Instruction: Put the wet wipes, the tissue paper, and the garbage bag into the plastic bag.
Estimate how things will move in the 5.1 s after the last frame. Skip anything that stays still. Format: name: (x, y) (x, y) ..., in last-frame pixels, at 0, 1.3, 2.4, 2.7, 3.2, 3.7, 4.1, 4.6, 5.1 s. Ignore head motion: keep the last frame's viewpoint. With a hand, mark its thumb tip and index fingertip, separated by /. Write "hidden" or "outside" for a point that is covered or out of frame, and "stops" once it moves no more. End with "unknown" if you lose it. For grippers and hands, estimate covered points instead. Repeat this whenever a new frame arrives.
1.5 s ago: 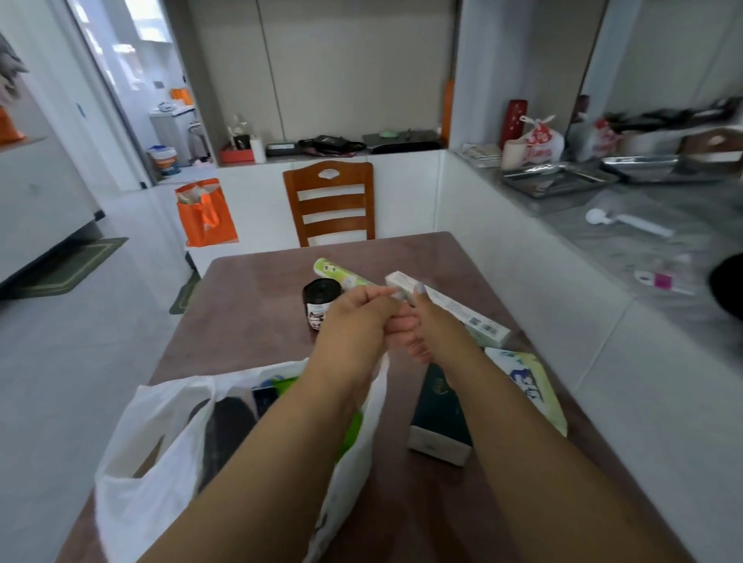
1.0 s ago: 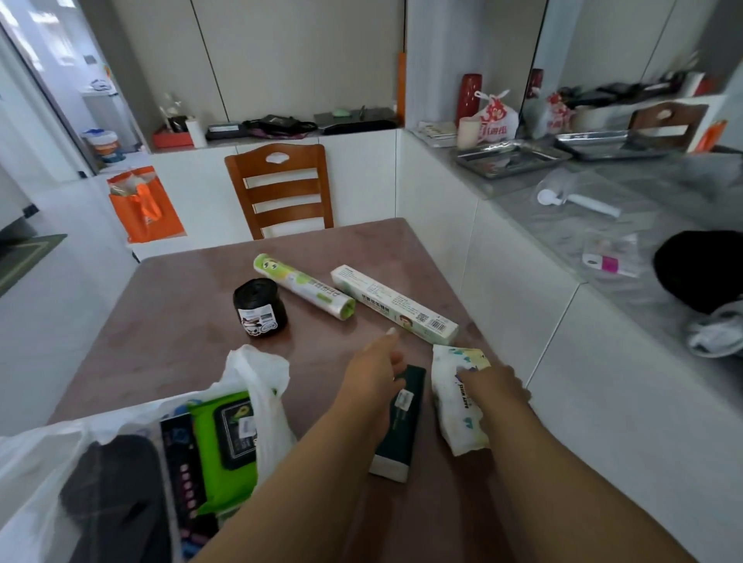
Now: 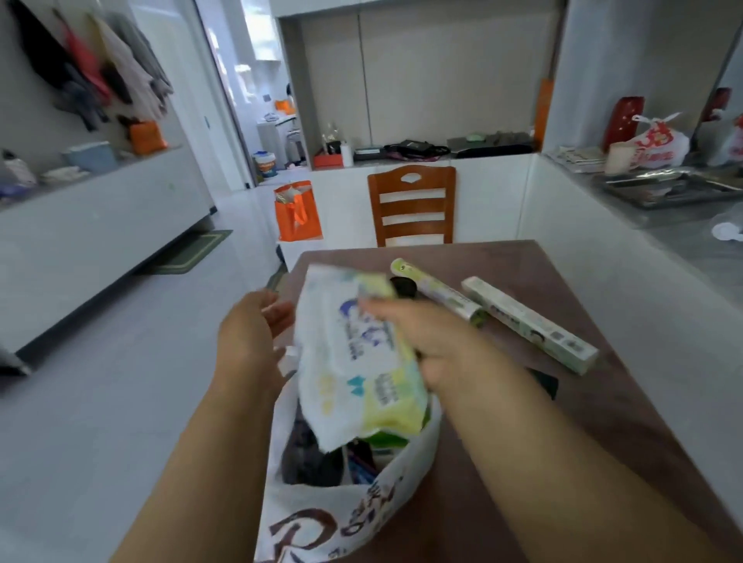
white Dove plastic bag: (342, 488) (356, 458) (342, 459) (357, 445) (357, 445) (357, 445) (357, 445) (339, 466) (348, 428)
white and yellow wet wipes pack: (358, 358) (368, 398) stops
dark green tissue pack: (542, 384) (503, 419) (314, 427) stops
black garbage bag roll: (403, 288) (403, 288) (403, 288) (403, 288) (397, 302) (409, 322) (375, 281) (401, 303) (401, 303)
left hand: (270, 294)/(288, 297) (308, 276)/(322, 308) (220, 272)/(255, 310) (277, 208)/(265, 259) (364, 257)/(354, 273) (358, 268)/(353, 287) (313, 296)/(306, 292) (275, 346)/(264, 308) (267, 206)/(300, 231)
right hand: (352, 309)/(346, 322) (471, 383)/(535, 370) (268, 374)/(280, 329) (359, 249)/(371, 243) (397, 293)/(401, 275) (397, 313)/(395, 289) (332, 280)/(348, 226) (351, 332)/(385, 306) (402, 283)/(419, 293)

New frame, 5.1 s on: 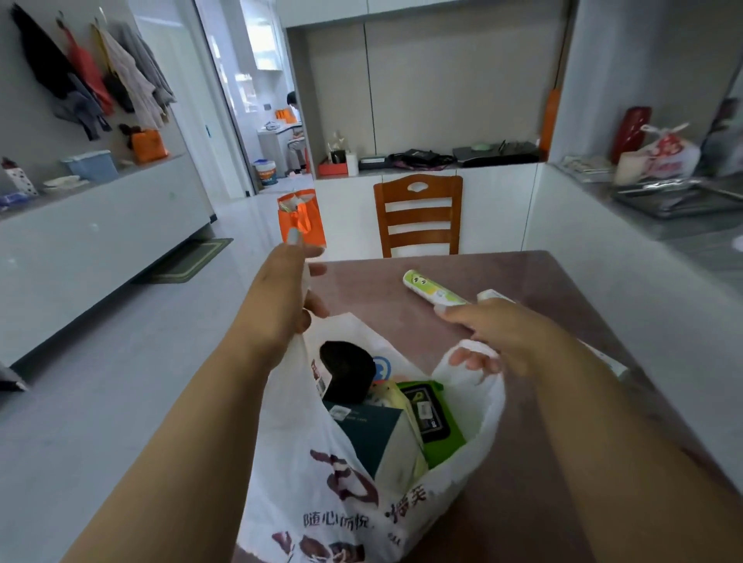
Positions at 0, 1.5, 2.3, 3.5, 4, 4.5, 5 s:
white Dove plastic bag: (366, 453) (424, 385) (389, 342) (389, 342) (389, 342) (422, 387) (419, 388)
green and white cling film roll: (441, 295) (441, 295) (437, 283) (444, 214) (421, 266) (436, 263) (451, 260)
long pale green foil box: (557, 333) (557, 333) (557, 333) (519, 182) (454, 253) (454, 232) (439, 221)
left hand: (296, 227)/(326, 251) (398, 290)/(382, 274) (424, 242)/(422, 263) (434, 177)/(445, 196) (427, 237)/(444, 241) (370, 234)/(345, 242) (365, 219)/(394, 263)
right hand: (435, 305)/(452, 315) (456, 308)/(482, 279) (438, 296)/(455, 291) (495, 146)/(503, 160) (439, 209)/(428, 229) (465, 193)/(460, 208) (429, 210)/(462, 198)

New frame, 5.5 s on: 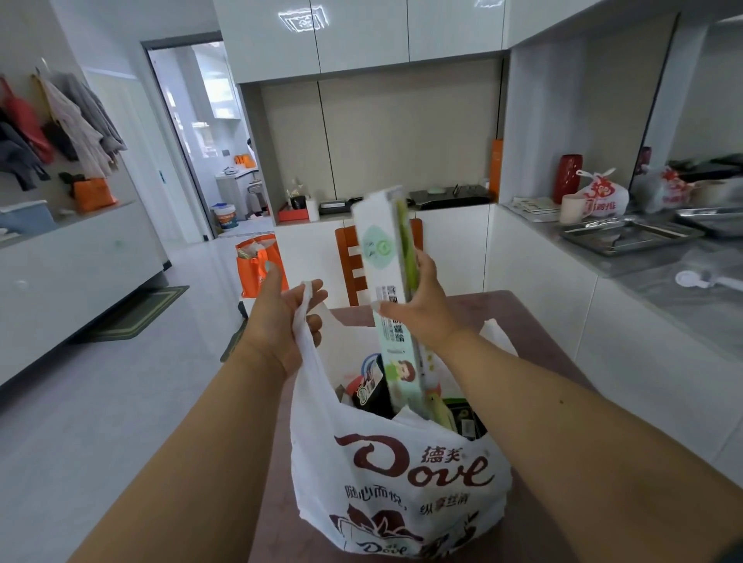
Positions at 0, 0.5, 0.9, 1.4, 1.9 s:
white Dove plastic bag: (397, 453) (406, 444) (402, 442) (391, 372) (393, 408)
green and white cling film roll: (420, 313) (386, 357) hidden hidden hidden
long pale green foil box: (392, 308) (398, 396) (402, 365) stops
left hand: (274, 263)/(326, 283) (248, 269)/(300, 287) (263, 267)/(312, 289) (239, 176)/(295, 204) (295, 266)/(321, 286)
right hand: (371, 303)/(401, 251) (411, 409)/(380, 354) (477, 317)/(515, 297) (495, 204)/(518, 174) (448, 279)/(457, 253)

